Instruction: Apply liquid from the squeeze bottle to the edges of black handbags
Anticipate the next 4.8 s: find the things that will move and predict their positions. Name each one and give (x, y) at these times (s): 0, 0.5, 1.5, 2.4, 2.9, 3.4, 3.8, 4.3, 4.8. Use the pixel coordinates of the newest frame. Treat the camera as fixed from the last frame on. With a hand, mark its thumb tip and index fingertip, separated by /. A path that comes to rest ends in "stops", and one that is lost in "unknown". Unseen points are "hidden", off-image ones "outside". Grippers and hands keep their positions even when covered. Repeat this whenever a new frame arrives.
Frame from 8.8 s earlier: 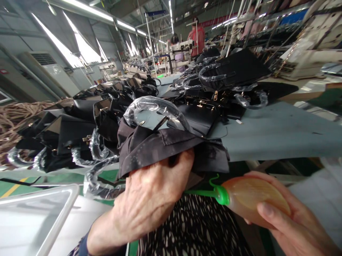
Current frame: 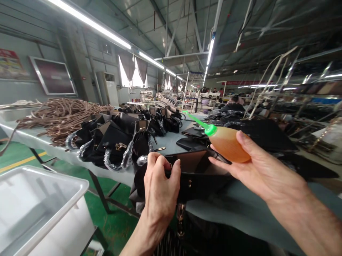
squeeze bottle with green nozzle: (229, 144) (246, 146) (254, 149) (291, 215) (336, 255) outside outside outside outside
black handbag with wrapped handles: (187, 179) (195, 176) (200, 173) (211, 195) (211, 192) (215, 199) (215, 200) (215, 197) (213, 193)
left hand: (174, 160)/(168, 173) (190, 154)/(176, 147) (185, 144)/(183, 135) (209, 146)/(219, 143) (232, 157)/(244, 154) (247, 171)/(258, 158) (247, 173)/(256, 160) (244, 170)/(255, 160) (245, 169)/(254, 159)
right hand: (234, 133)/(231, 131) (254, 136)/(251, 135) (263, 140)/(263, 141) (316, 206)/(278, 191) outside/(326, 234) unknown

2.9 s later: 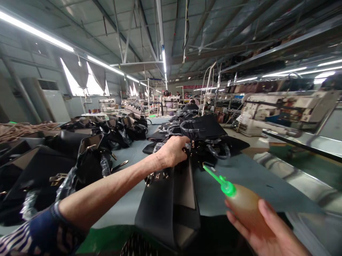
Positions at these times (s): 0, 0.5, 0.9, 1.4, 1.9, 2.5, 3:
squeeze bottle with green nozzle: (248, 208) (254, 192) (260, 177) (251, 174) (244, 173) stops
black handbag with wrapped handles: (168, 196) (175, 201) (176, 202) (175, 198) (172, 196) stops
left hand: (182, 155)/(191, 149) (196, 163)/(202, 149) (197, 164)/(202, 151) (194, 163)/(201, 151) stops

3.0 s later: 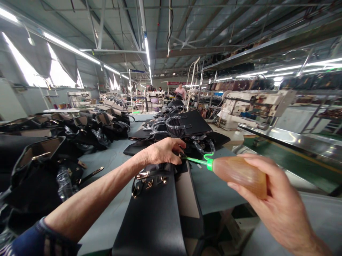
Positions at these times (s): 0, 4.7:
black handbag with wrapped handles: (158, 208) (135, 191)
left hand: (180, 164)/(186, 150) (181, 195)/(194, 194)

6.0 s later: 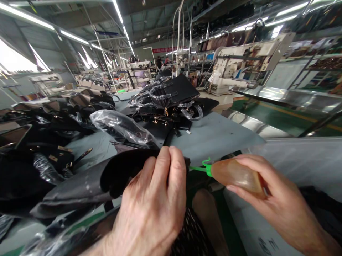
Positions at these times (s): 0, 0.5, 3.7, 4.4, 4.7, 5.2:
squeeze bottle with green nozzle: (236, 177) (232, 174) (225, 195) (220, 205) (219, 210) (215, 212)
black handbag with wrapped handles: (118, 181) (123, 185) (134, 194) (136, 193) (138, 191) (137, 188)
left hand: (167, 181)/(186, 146) (158, 196)/(170, 162) (132, 247)/(146, 212) (130, 242)/(141, 214) (130, 238)/(140, 212) (131, 235)/(134, 211)
right hand: (230, 182)/(234, 163) (230, 179)/(236, 160) (222, 195)/(221, 176) (216, 205)/(215, 182) (213, 209)/(213, 185) (210, 215)/(209, 187)

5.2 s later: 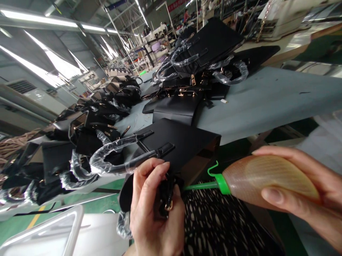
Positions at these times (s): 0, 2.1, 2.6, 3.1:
squeeze bottle with green nozzle: (267, 183) hidden hidden (328, 120)
black handbag with wrapped handles: (171, 153) (168, 148) (161, 146) (160, 146)
left hand: (172, 188)/(171, 170) (160, 176)/(153, 166) (160, 173)/(156, 162) (171, 170)/(172, 157)

